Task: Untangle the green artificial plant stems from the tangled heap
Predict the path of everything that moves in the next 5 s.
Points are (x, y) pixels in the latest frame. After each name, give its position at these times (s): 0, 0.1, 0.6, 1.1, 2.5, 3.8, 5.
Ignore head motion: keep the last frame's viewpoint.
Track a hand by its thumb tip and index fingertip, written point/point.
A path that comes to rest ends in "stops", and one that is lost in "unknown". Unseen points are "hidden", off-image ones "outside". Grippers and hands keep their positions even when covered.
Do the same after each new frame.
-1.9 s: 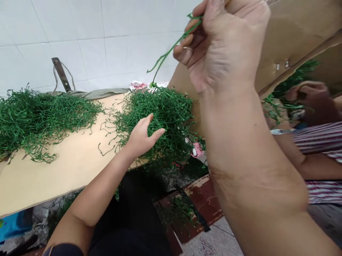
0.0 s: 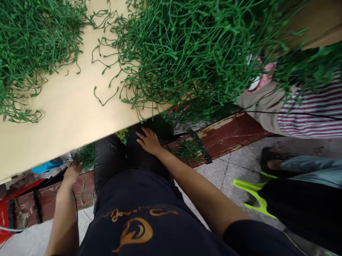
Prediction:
small tangled bunch of green stems: (20, 108) (20, 108) (20, 108) (20, 108) (20, 108) (78, 98) (86, 103)
left hand: (83, 163)/(81, 160) (98, 160)/(93, 155) (108, 145)/(100, 140) (129, 153)/(125, 153) unknown
right hand: (139, 139)/(138, 132) (142, 132)/(147, 125) (137, 138)/(138, 129) (136, 135)/(139, 131) (142, 154)/(141, 145) (134, 169)/(131, 165) (102, 109)/(102, 108)

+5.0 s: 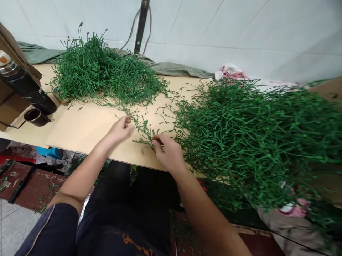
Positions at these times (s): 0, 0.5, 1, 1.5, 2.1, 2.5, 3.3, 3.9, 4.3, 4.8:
small tangled bunch of green stems: (143, 129) (152, 124) (141, 125) (139, 127) (151, 130) (154, 131) (167, 130) (186, 110) (185, 111) (184, 114)
left hand: (134, 126)/(131, 119) (146, 125)/(144, 118) (143, 123)/(138, 122) (142, 123)/(135, 118) (150, 134)/(151, 138) (149, 140)/(149, 144) (163, 147)/(159, 157) (197, 201)/(190, 205) (200, 214)/(194, 210) (188, 136)/(182, 135)
right hand: (154, 141)/(152, 140) (167, 125)/(164, 125) (146, 144)/(136, 142) (141, 134)/(142, 138) (157, 126)/(158, 132) (158, 125)/(159, 133) (167, 119)/(165, 128) (209, 101)/(208, 109) (204, 107)/(205, 117) (198, 113)/(195, 121)

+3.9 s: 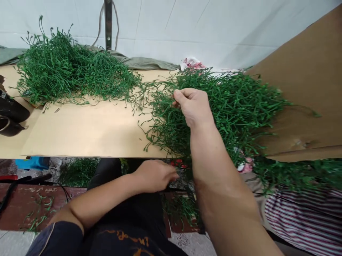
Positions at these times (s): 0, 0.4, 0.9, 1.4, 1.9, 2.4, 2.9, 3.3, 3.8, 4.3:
left hand: (177, 180)/(173, 186) (182, 191)/(178, 189) (162, 125)/(158, 125) (172, 157)/(170, 164) (178, 186)/(172, 182) (174, 121)/(160, 109) (165, 134)/(160, 143) (172, 134)/(169, 137) (171, 134)/(164, 145) (175, 155)/(166, 167)
right hand: (174, 92)/(174, 99) (170, 97)/(173, 106) (166, 103)/(166, 111) (172, 96)/(171, 105) (176, 93)/(176, 103) (163, 103)/(161, 111) (167, 100)/(167, 108) (180, 95)/(178, 104) (167, 101)/(167, 110) (168, 96)/(168, 105)

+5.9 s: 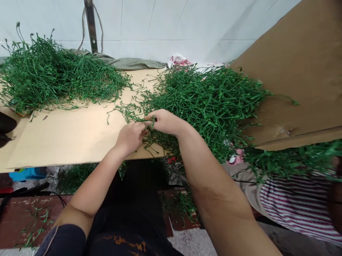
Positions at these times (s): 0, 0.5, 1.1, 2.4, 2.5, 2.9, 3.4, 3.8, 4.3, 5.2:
small tangled bunch of green stems: (137, 114) (144, 104) (151, 104) (158, 100) (153, 102) (156, 106) (151, 109) (143, 111) (153, 108) (170, 99)
left hand: (145, 130)/(144, 135) (148, 133)/(149, 140) (144, 121)/(147, 129) (182, 179)/(171, 186) (183, 181)/(172, 186) (172, 183)/(171, 180) (156, 119)/(152, 121) (154, 125)/(150, 128) (164, 134)/(158, 145) (172, 150)/(166, 162)
right hand: (144, 124)/(150, 127) (151, 102)/(151, 112) (158, 95)/(162, 110) (175, 84)/(170, 103) (170, 87)/(168, 105) (172, 93)/(172, 110) (161, 109)/(166, 122) (155, 111)/(156, 117) (171, 92)/(168, 100) (197, 76)/(192, 85)

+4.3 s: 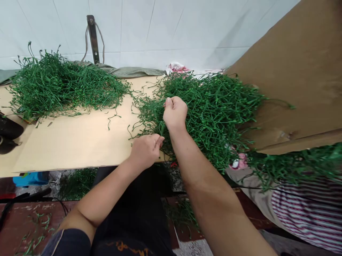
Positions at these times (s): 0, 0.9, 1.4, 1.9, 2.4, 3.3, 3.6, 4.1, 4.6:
small tangled bunch of green stems: (152, 114) (168, 105) (162, 106) (156, 107) (148, 114) (179, 102) (158, 112) (144, 121) (144, 131)
left hand: (163, 139)/(158, 150) (170, 154)/(166, 167) (185, 183)/(180, 181) (167, 125)/(156, 116) (154, 124)/(152, 134) (180, 180)/(179, 191) (158, 139)/(158, 149) (147, 136)/(147, 143) (132, 127)/(134, 134)
right hand: (169, 99)/(166, 106) (192, 84)/(188, 92) (180, 82)/(180, 96) (176, 90)/(176, 105) (163, 102)/(163, 111) (200, 79)/(194, 97) (176, 92)/(173, 105) (157, 116)/(154, 119) (156, 122)/(155, 130)

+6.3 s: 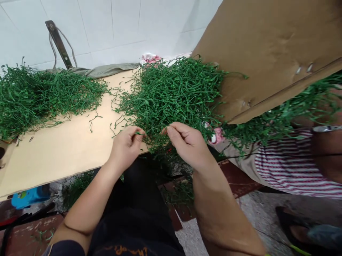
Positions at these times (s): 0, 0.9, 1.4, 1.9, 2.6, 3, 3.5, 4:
small tangled bunch of green stems: (154, 141) (132, 147) (141, 169) (153, 146) (149, 138) (149, 136) hidden hidden
left hand: (144, 133)/(144, 137) (128, 119)/(125, 130) (95, 109)/(93, 117) (149, 146)/(147, 153) (150, 137)/(151, 139) (143, 137)/(142, 146) (160, 177)/(163, 180) (135, 135)/(139, 141)
right hand: (166, 128)/(165, 138) (138, 137)/(146, 150) (146, 151)/(151, 165) (159, 126)/(159, 138) (149, 128)/(153, 136) (149, 119)/(148, 126) (195, 81)/(194, 93) (172, 121)/(168, 119)

